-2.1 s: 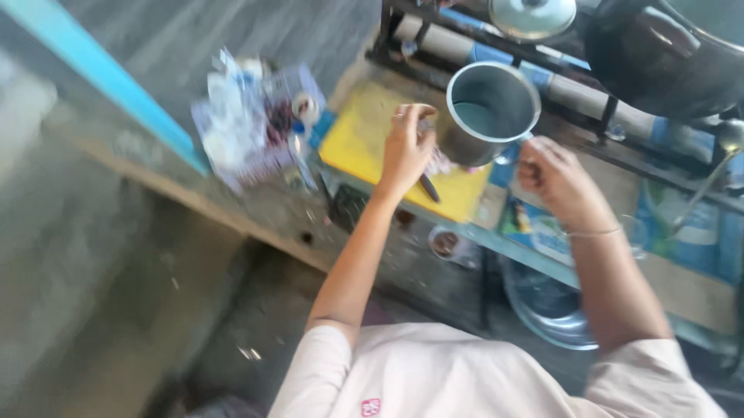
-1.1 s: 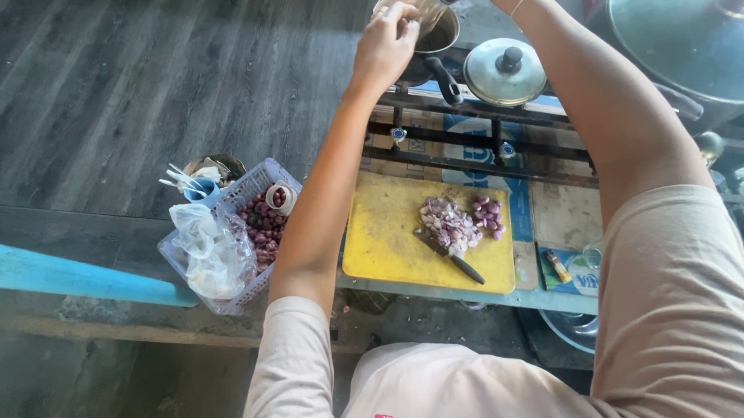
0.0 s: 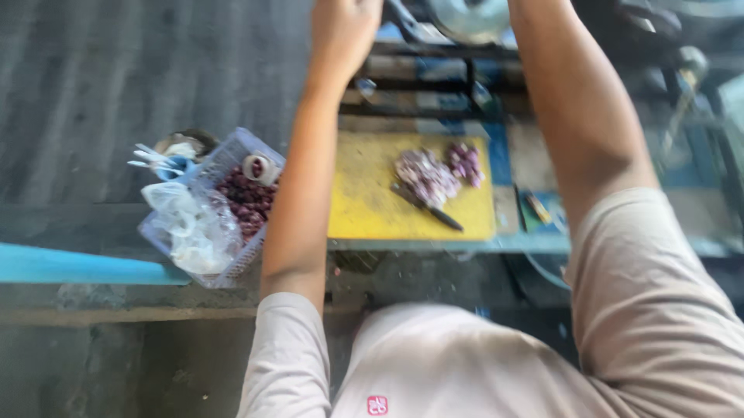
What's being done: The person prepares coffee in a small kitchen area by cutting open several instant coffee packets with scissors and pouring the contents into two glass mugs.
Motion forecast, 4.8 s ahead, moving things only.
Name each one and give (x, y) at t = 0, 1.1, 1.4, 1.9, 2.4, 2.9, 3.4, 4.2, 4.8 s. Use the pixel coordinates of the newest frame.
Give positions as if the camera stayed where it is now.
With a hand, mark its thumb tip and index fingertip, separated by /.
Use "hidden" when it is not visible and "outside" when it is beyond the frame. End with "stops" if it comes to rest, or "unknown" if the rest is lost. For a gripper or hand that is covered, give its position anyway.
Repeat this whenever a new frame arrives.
left hand: outside/(371, 2) outside outside outside outside outside outside outside outside
right hand: (434, 20)/(443, 41) outside outside outside outside outside outside outside outside

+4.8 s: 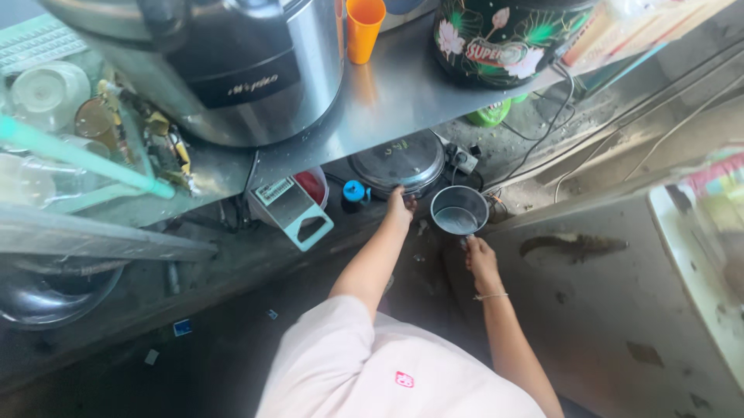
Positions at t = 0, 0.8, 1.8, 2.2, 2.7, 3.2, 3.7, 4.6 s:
steel mug with handle: (459, 211) (234, 369) outside outside outside hidden hidden outside
left hand: (402, 174)/(405, 178) (301, 306)/(303, 296) outside outside outside outside outside outside
right hand: (470, 236)/(465, 247) (337, 301)/(337, 315) outside outside outside outside outside outside

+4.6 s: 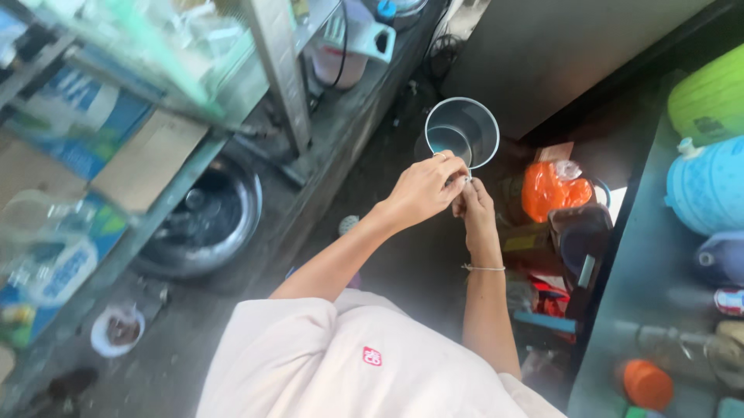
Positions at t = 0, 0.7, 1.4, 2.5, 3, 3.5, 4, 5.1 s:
steel mug with handle: (460, 134) outside outside outside hidden hidden hidden hidden
larger clear glass mug: (33, 221) (33, 221) (33, 221) (33, 221) (33, 221) (33, 221) (33, 221) (4, 203)
smaller clear glass mug: (79, 218) (79, 218) (79, 218) (79, 218) (79, 218) (79, 218) (79, 218) (72, 172)
left hand: (464, 178)/(461, 173) outside outside (411, 136)/(411, 144) (357, 304)/(360, 303) outside (99, 378)/(121, 377) (26, 218)/(76, 228)
right hand: (466, 179)/(457, 184) (468, 9)/(464, 19) outside (403, 126)/(412, 136) (336, 261)/(342, 266) (173, 412)/(160, 416) (146, 286)/(152, 289) (110, 149)/(116, 184)

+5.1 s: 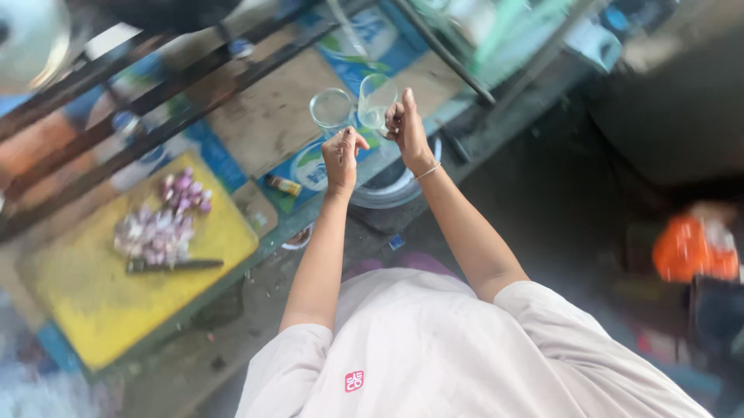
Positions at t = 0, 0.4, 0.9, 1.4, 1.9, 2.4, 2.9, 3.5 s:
larger clear glass mug: (332, 110) (548, 124) outside outside outside outside outside outside
smaller clear glass mug: (377, 101) (558, 155) outside outside outside outside outside outside
left hand: (347, 128)/(362, 147) (515, 160)/(505, 182) outside/(713, 391) outside outside outside outside outside
right hand: (411, 91)/(394, 120) (581, 183)/(533, 193) outside outside outside outside outside outside

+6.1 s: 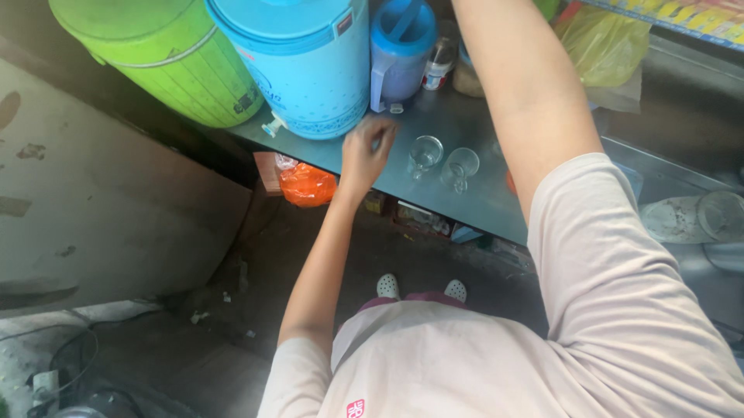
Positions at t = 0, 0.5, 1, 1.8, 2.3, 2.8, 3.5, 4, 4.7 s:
black-handled scissors: hidden hidden hidden (438, 145) (356, 291) outside outside outside outside
left hand: (393, 132)/(393, 128) (421, 83)/(424, 73) (381, 37)/(380, 17) (444, 155)/(432, 142) (356, 321)/(352, 313) outside outside outside outside

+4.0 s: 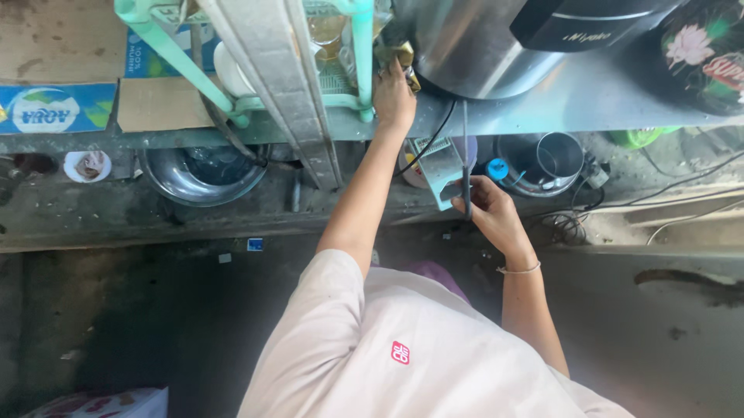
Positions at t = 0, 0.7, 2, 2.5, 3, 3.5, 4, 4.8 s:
black-handled scissors: (466, 170) (480, 107) (523, 134) (528, 105) (500, 136) (527, 143) (513, 141) (504, 138)
strip of yellow ABC coffee packets: (400, 60) (412, 105) (439, 94) (437, 98) (432, 107) (439, 115) (461, 120) (472, 122)
left hand: (405, 84)/(391, 55) (404, 114)/(389, 86) (429, 109)/(416, 45) (424, 118)/(383, 42) (433, 130)/(396, 60) (442, 142)/(412, 64) (459, 155)/(444, 70) (467, 162)/(452, 66)
right hand: (454, 201)/(457, 183) (476, 141)/(478, 121) (544, 172)/(528, 142) (471, 154)/(490, 122) (499, 178)/(500, 148) (552, 183)/(535, 145) (551, 181)/(529, 139) (546, 175)/(523, 151)

